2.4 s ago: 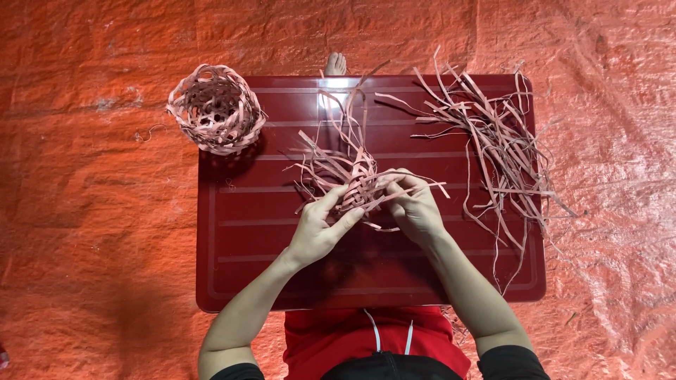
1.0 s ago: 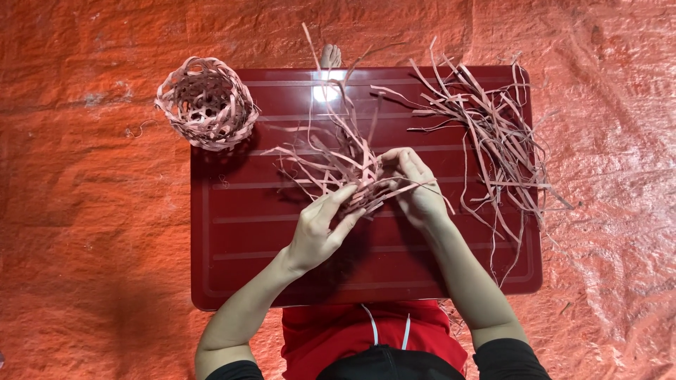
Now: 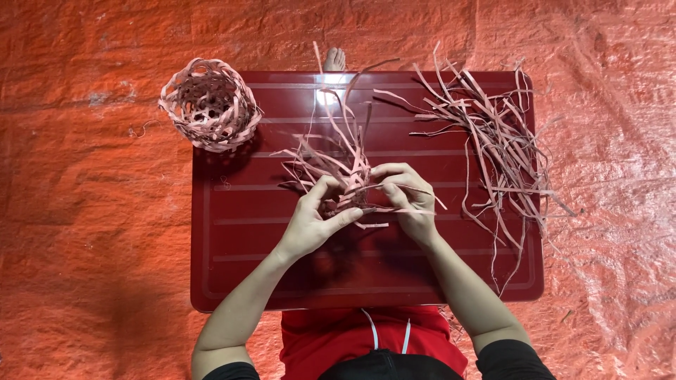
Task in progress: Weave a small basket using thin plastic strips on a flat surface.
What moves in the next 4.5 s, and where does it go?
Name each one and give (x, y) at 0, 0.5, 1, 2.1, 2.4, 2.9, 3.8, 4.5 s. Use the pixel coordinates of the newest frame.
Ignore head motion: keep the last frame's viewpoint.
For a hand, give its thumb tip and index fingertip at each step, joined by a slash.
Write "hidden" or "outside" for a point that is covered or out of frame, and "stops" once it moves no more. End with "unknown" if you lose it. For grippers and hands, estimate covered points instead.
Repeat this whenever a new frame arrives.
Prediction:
left hand: (359, 215)/(350, 193) (362, 212)/(355, 179) (353, 235)/(355, 192) (338, 205)/(338, 165) (339, 199)/(327, 158) (328, 189)/(314, 148) (364, 212)/(375, 199) (343, 198)/(351, 181)
right hand: (386, 184)/(376, 189) (387, 184)/(378, 193) (377, 212)/(388, 179) (378, 195)/(385, 177) (378, 194)/(383, 175) (377, 200)/(381, 185) (374, 219)/(374, 196) (377, 224)/(360, 215)

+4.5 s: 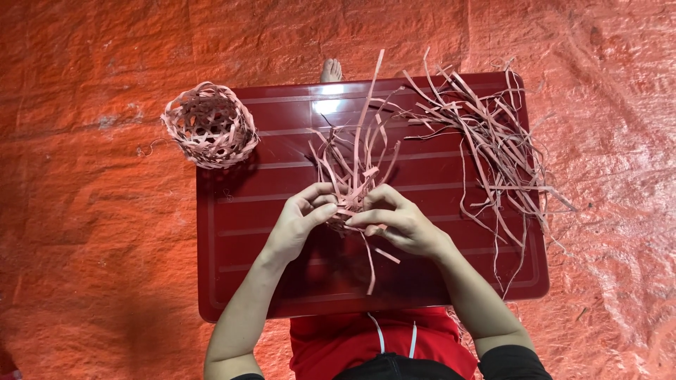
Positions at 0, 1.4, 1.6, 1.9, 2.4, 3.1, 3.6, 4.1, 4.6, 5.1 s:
left hand: (336, 206)/(343, 188) (360, 230)/(362, 209) (356, 231)/(359, 206) (358, 232)/(363, 204) (358, 229)/(362, 196) (360, 228)/(367, 195) (359, 218)/(360, 184) (361, 220)/(363, 187) (357, 215)/(349, 219) (358, 214)/(351, 216)
right hand: (369, 230)/(352, 222) (384, 198)/(384, 181) (386, 192)/(382, 178) (381, 197)/(367, 184) (372, 201)/(363, 204) (370, 212)/(369, 218) (369, 220)/(363, 206) (364, 221)/(372, 212) (360, 223)/(367, 215) (357, 220)/(364, 214)

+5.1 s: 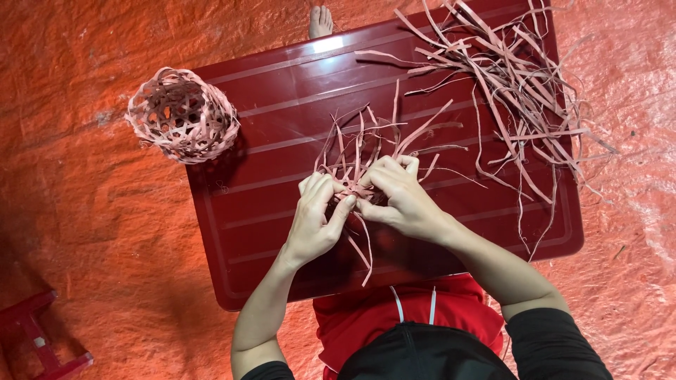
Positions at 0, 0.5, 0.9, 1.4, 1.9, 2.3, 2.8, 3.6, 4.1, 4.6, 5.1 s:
left hand: (354, 197)/(347, 200) (356, 202)/(348, 204) (350, 199)/(344, 201) (350, 199)/(344, 203) (352, 202)/(343, 177) (348, 200)/(340, 175) (346, 202)/(338, 179) (352, 204)/(346, 169) (355, 208)/(349, 170) (350, 200)/(342, 166) (353, 203)/(349, 167)
right hand: (355, 203)/(362, 195) (356, 207)/(368, 206) (364, 196)/(358, 178) (367, 183)/(360, 188) (366, 182)/(364, 182) (365, 180)/(363, 182) (363, 182)/(361, 184) (356, 206)/(365, 202) (357, 208)/(357, 193) (362, 183)/(353, 186) (362, 185)/(355, 188)

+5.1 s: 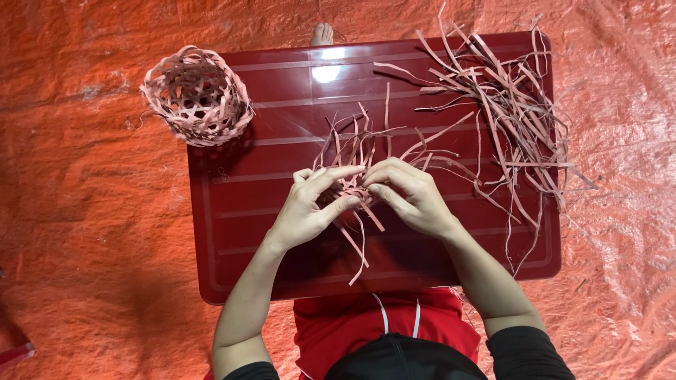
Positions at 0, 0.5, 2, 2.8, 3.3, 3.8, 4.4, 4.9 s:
partly woven pink basket with loose strip ends: (350, 190) (350, 192) (334, 173) (350, 180) (354, 179) (350, 176) (350, 177) (337, 181)
left hand: (361, 201)/(362, 165) (361, 205)/(365, 166) (323, 180)/(310, 160) (348, 193)/(340, 175) (362, 204)/(355, 174) (345, 191)/(339, 168) (346, 192)/(340, 167) (328, 196)/(321, 168)
right hand: (370, 185)/(363, 187) (371, 188)/(364, 192) (356, 198)/(355, 198) (346, 202)/(348, 200) (360, 194)/(364, 195) (354, 212)/(358, 213) (352, 220)/(355, 221) (378, 212)/(380, 215)

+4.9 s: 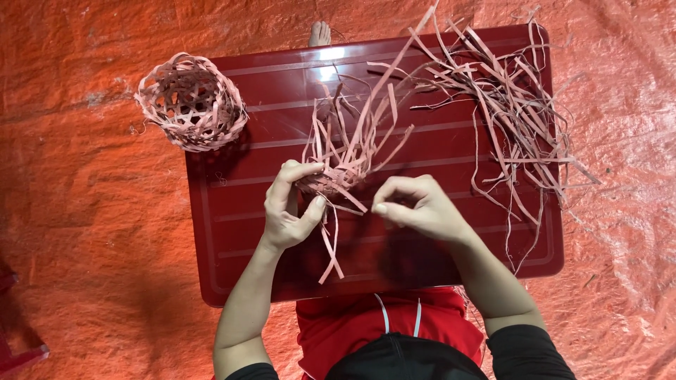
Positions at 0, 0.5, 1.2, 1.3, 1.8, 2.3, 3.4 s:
partly woven pink basket with loose strip ends: (333, 179) (348, 199) (349, 196) (348, 196) (353, 188) (351, 187) (358, 199)
left hand: (325, 195)/(317, 167) (349, 212)/(355, 188) (349, 209)/(354, 184) (350, 209)/(355, 184) (349, 202)/(346, 183) (348, 198)/(341, 175) (361, 214)/(364, 184)
right hand: (375, 209)/(377, 213) (376, 191)/(363, 186) (374, 192)/(361, 191) (374, 196)/(361, 195) (371, 207)/(364, 170) (371, 209)/(364, 166) (377, 197)/(365, 196)

